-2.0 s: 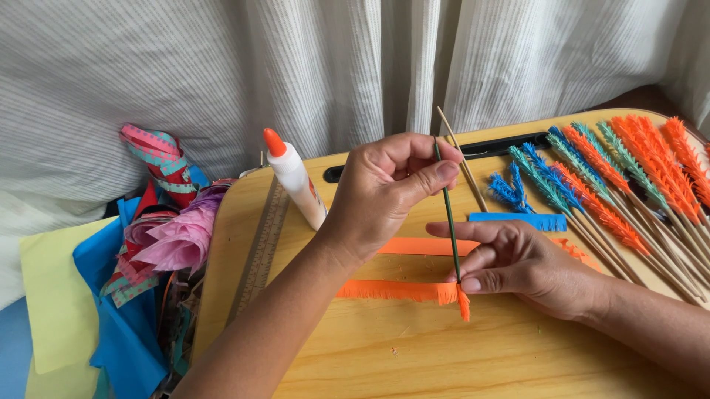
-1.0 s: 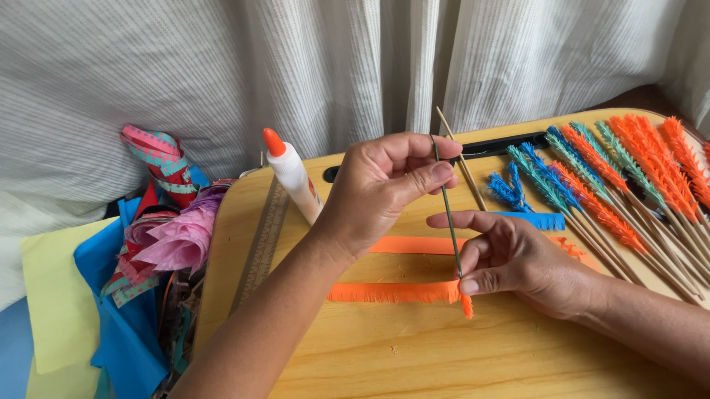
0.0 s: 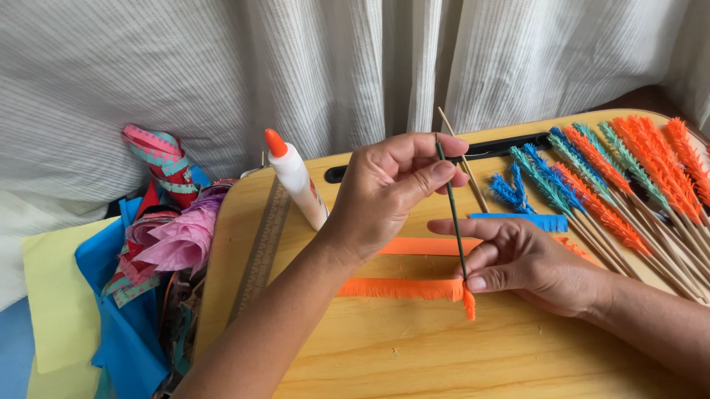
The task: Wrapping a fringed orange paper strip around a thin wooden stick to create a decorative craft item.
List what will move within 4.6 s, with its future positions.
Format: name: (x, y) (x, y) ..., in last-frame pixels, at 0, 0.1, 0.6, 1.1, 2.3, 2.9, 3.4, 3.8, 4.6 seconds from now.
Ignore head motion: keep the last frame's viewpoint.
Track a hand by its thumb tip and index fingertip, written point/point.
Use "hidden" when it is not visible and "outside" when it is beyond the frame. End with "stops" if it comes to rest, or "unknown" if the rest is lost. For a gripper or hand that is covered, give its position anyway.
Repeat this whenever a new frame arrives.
fringed orange paper strip: (399, 288) (400, 289) (398, 291) (397, 287) (405, 282) (402, 287) (395, 314) (394, 315) (392, 296)

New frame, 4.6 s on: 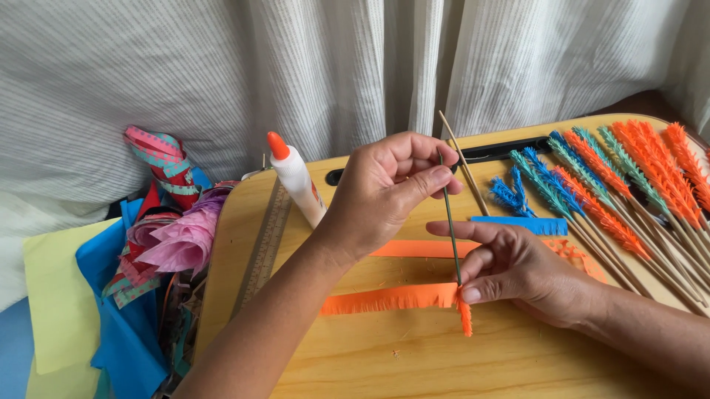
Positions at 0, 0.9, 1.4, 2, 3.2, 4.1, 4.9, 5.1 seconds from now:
left hand: (450, 171)/(454, 165) (453, 172)/(461, 167) (452, 172)/(460, 168) (454, 178)/(453, 166) (461, 184)/(467, 167) (451, 181)/(471, 164) (456, 185)/(476, 170) (456, 187)/(467, 192)

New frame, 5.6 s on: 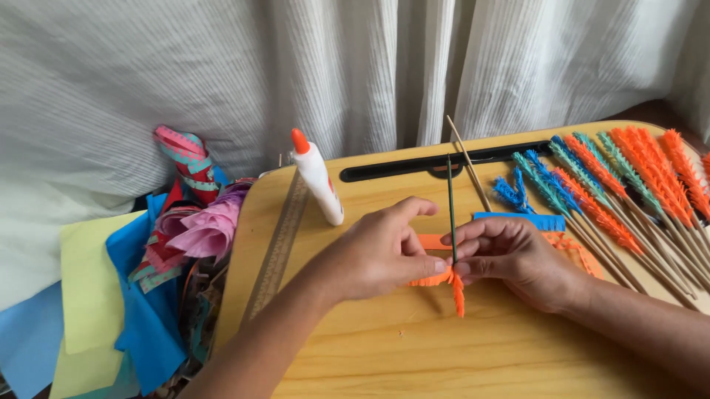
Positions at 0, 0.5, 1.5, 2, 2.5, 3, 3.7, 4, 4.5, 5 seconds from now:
thin green stick with orange fringed tip: (454, 238) (454, 249) (452, 252) (453, 260) (455, 264) (446, 239) (459, 255) stops
fringed orange paper strip: (427, 279) (432, 286) (413, 282) (430, 293) (427, 319) (456, 301) (491, 299) (489, 297) (497, 298) (503, 300)
left hand: (446, 267)/(437, 212) (420, 280)/(431, 230) (425, 282)/(435, 235) (425, 254)/(431, 218) (401, 251)/(410, 271) (424, 247)/(422, 261) (443, 267)/(448, 274) (447, 272)/(447, 276) (447, 269)/(457, 283) (451, 275)/(452, 282)
right hand: (463, 266)/(453, 244) (452, 286)/(447, 263) (457, 293)/(454, 256) (457, 299)/(464, 265) (478, 251)/(464, 247) (499, 241)/(453, 232) (469, 256)/(468, 250) (468, 255)/(465, 261) (470, 257)/(467, 247) (472, 256)/(480, 200)

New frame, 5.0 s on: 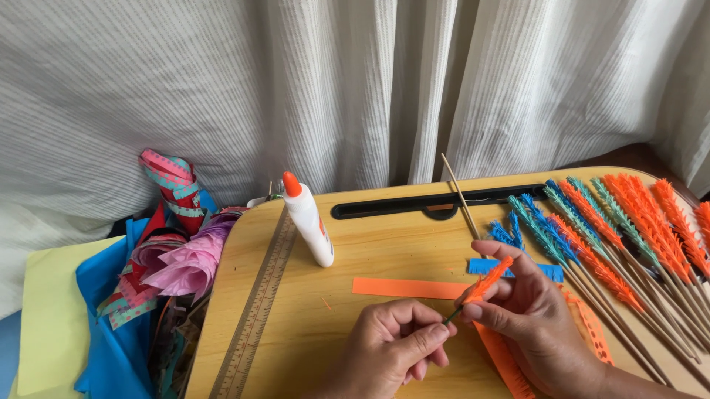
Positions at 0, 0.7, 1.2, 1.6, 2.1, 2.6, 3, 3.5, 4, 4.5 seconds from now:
thin green stick with orange fringed tip: (457, 313) (449, 305) (458, 311) (468, 322) (471, 324) (468, 322) (478, 315) (474, 319) stops
fringed orange paper strip: (501, 358) (496, 356) (496, 352) (484, 368) (457, 368) (418, 363) (433, 359) (401, 299) (416, 310) (419, 307)
left hand: (448, 329)/(449, 336) (441, 320)/(439, 325) (449, 327)/(443, 335) (455, 336)/(454, 344) (457, 337)/(450, 343) (460, 344)/(443, 351) (449, 328)/(473, 352) (452, 334)/(458, 355) (456, 343)/(460, 356) (457, 343)/(463, 350)
right hand: (469, 309)/(477, 249) (467, 313)/(479, 227) (479, 307)/(466, 231) (480, 321)/(471, 224) (474, 325)/(477, 226) (470, 326)/(479, 224) (486, 311)/(492, 212) (482, 316)/(489, 217) (479, 324)/(490, 219) (478, 323)/(487, 219)

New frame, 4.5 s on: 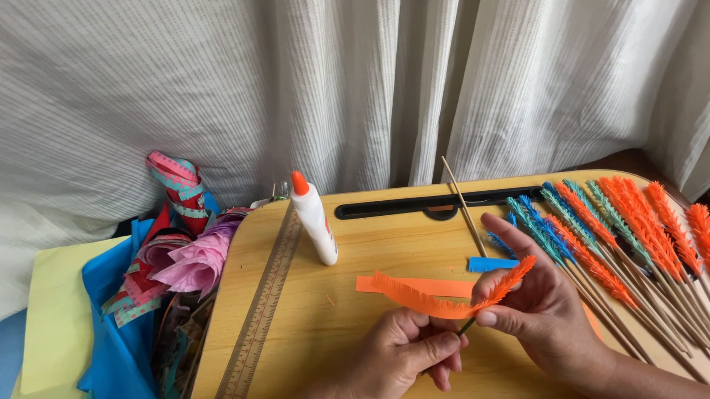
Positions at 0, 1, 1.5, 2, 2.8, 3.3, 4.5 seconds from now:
thin green stick with orange fringed tip: (474, 318) (491, 314) (491, 316) (487, 316) (476, 320) (478, 334) (469, 316)
fringed orange paper strip: (422, 301) (429, 306) (435, 307) (429, 313) (445, 378) (455, 352) (472, 358)
left hand: (458, 338)/(464, 345) (468, 366)/(475, 380) (480, 372)/(484, 374) (479, 367)/(476, 370) (454, 392)/(423, 394) outside/(481, 323) (455, 342)/(450, 335)
right hand: (479, 316)/(487, 218) (496, 309)/(484, 213) (495, 313)/(487, 212) (494, 311)/(488, 213) (478, 321)/(482, 218) (481, 338)/(475, 240) (494, 317)/(496, 300)

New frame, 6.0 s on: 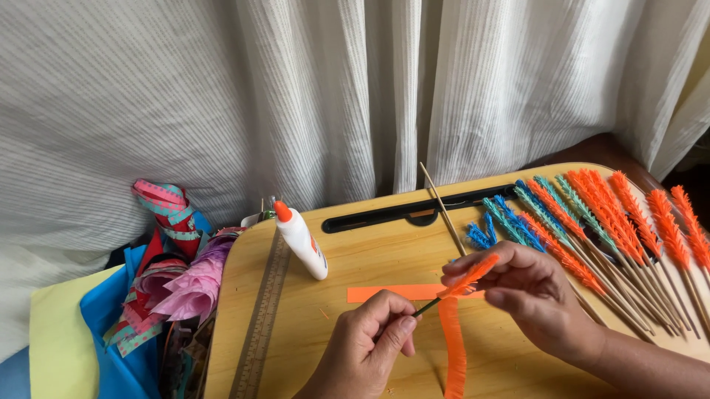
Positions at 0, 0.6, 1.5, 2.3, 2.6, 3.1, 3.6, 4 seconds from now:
thin green stick with orange fringed tip: (436, 300) (437, 308) (443, 309) (441, 304) (437, 302) (436, 302) (421, 292) (422, 291)
fringed orange paper strip: (456, 349) (448, 356) (422, 360) (455, 362) (489, 353) (490, 319) (496, 319) (469, 286)
left hand: (411, 320)/(412, 329) (428, 335)/(422, 325) (435, 329)/(443, 349) (427, 326)/(424, 333) (423, 326)/(420, 331) (416, 320)/(429, 330) (415, 317)/(429, 327) (413, 315)/(421, 318)
right hand: (488, 294)/(484, 275) (458, 317)/(464, 251) (461, 316)/(447, 292) (473, 325)/(437, 254) (460, 325)/(437, 263) (457, 290)/(452, 285) (463, 286)/(451, 266) (467, 284)/(453, 275)

